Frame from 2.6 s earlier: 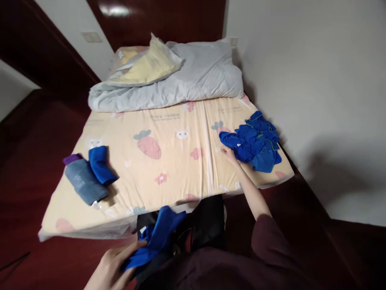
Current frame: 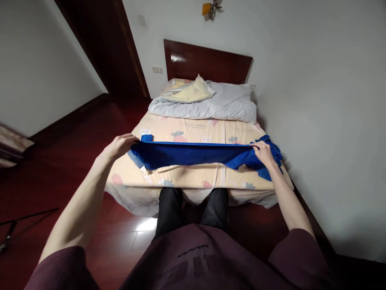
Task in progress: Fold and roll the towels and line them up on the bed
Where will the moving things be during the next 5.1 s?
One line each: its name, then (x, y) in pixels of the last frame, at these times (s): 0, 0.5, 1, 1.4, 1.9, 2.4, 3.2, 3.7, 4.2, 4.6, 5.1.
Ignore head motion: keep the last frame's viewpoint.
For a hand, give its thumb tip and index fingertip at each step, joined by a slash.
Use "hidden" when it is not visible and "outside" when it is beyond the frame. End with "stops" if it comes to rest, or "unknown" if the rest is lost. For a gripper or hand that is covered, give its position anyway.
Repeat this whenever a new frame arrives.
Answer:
blue microfiber towel: (192, 154) (189, 161) (194, 170) (199, 140) (194, 164) (195, 168) (195, 170) (195, 170) (193, 175) (192, 167) (191, 168)
rolled blue towel: (147, 139) (147, 139) (147, 139) (147, 139) (147, 139) (147, 139) (146, 145) stops
rolled gray-blue towel: (136, 159) (136, 159) (136, 159) (136, 159) (136, 159) (136, 159) (131, 152) stops
left hand: (136, 141)/(140, 141) (122, 158)/(127, 158) (148, 146)/(145, 149) (144, 129)/(147, 128) (151, 177)/(156, 174) (157, 167)/(160, 165) (144, 165)/(150, 160) (159, 154)/(159, 153) (158, 150)/(157, 151) (162, 147)/(160, 145) (169, 150)/(166, 146)
right hand: (254, 147)/(248, 146) (258, 164)/(257, 164) (249, 151)/(250, 150) (255, 136)/(253, 133) (238, 174)/(236, 173) (238, 180)/(235, 178) (239, 181)/(235, 180) (232, 156)/(232, 153) unknown

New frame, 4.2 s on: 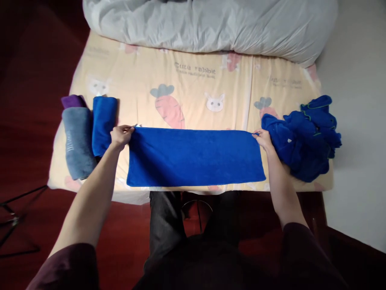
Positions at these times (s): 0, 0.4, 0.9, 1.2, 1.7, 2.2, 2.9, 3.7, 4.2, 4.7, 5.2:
blue microfiber towel: (195, 156) (192, 151) (191, 151) (191, 150) (191, 150) (194, 149) (194, 150) (192, 149) (193, 147) (198, 148) (196, 151)
left hand: (132, 128)/(131, 127) (136, 124)/(132, 119) (151, 130)/(144, 121) (150, 130)/(142, 121) (155, 155)/(149, 144) (150, 158)/(141, 144) (148, 157)/(142, 145) (148, 156)/(142, 145) (148, 156)/(142, 144) (206, 160)/(207, 148) (148, 133)/(139, 122)

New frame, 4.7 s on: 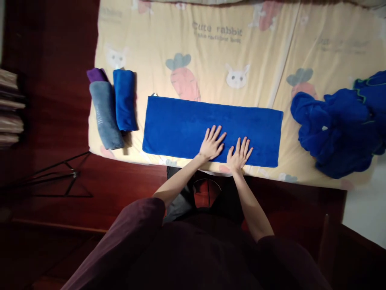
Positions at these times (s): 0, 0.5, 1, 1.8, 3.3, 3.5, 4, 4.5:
blue microfiber towel: (212, 130) (210, 132) (204, 129) (205, 130) (204, 131) (203, 130) (205, 132) (205, 144)
left hand: (220, 143)/(222, 130) (164, 111)/(156, 99) (164, 110)/(156, 98) (164, 110)/(156, 99) (209, 160)/(211, 159) (208, 161)/(211, 158) (208, 162)/(212, 161) (198, 182)/(201, 180)
right hand: (234, 148)/(239, 137) (233, 148)/(239, 137) (238, 127)/(243, 118) (269, 117)/(277, 110) (210, 103)/(210, 103) (209, 104)/(210, 104) (211, 99)/(211, 95) (213, 83)/(212, 82)

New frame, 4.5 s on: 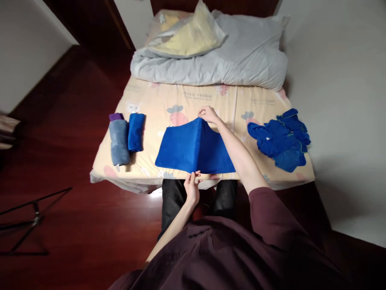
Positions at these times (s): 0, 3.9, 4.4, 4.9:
blue microfiber towel: (197, 147) (201, 152) (200, 159) (200, 159)
right hand: (198, 115)/(198, 115) (221, 170)/(226, 169) (222, 180)/(227, 179) (220, 166)/(224, 167)

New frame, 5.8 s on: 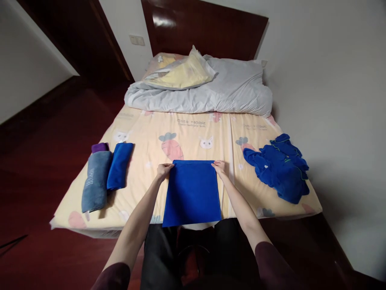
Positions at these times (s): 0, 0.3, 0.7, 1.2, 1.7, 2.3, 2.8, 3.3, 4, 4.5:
blue microfiber towel: (193, 192) (193, 191) (193, 189) (192, 189) (193, 183) (193, 184) (193, 186) (194, 189) (195, 194) (195, 193)
left hand: (175, 165)/(173, 166) (173, 162)/(172, 163) (173, 158)/(172, 159) (176, 159)/(174, 158) (185, 165)/(181, 157) (176, 215)/(174, 200) (166, 226)/(169, 212) (170, 217)/(172, 210) (169, 230)/(169, 220) (168, 221)/(171, 215)
right hand: (211, 163)/(214, 164) (212, 162)/(215, 163) (214, 160)/(215, 160) (212, 160)/(213, 160) (205, 163)/(207, 156) (211, 203)/(211, 191) (221, 212)/(219, 204) (219, 212)/(219, 204) (219, 220)/(220, 210) (221, 214)/(218, 205)

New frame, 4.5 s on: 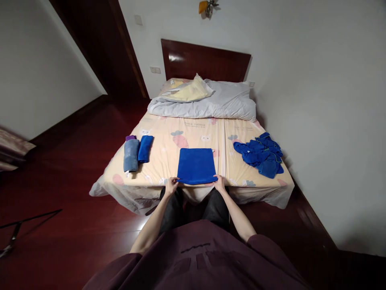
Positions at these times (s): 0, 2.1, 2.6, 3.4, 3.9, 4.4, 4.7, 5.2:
right hand: (215, 183)/(213, 177) (212, 175)/(214, 179) (213, 177)/(216, 182) (212, 177)/(216, 181) (213, 178)/(214, 180) (209, 180)/(207, 177) (208, 184)/(206, 178) (211, 180)/(207, 176)

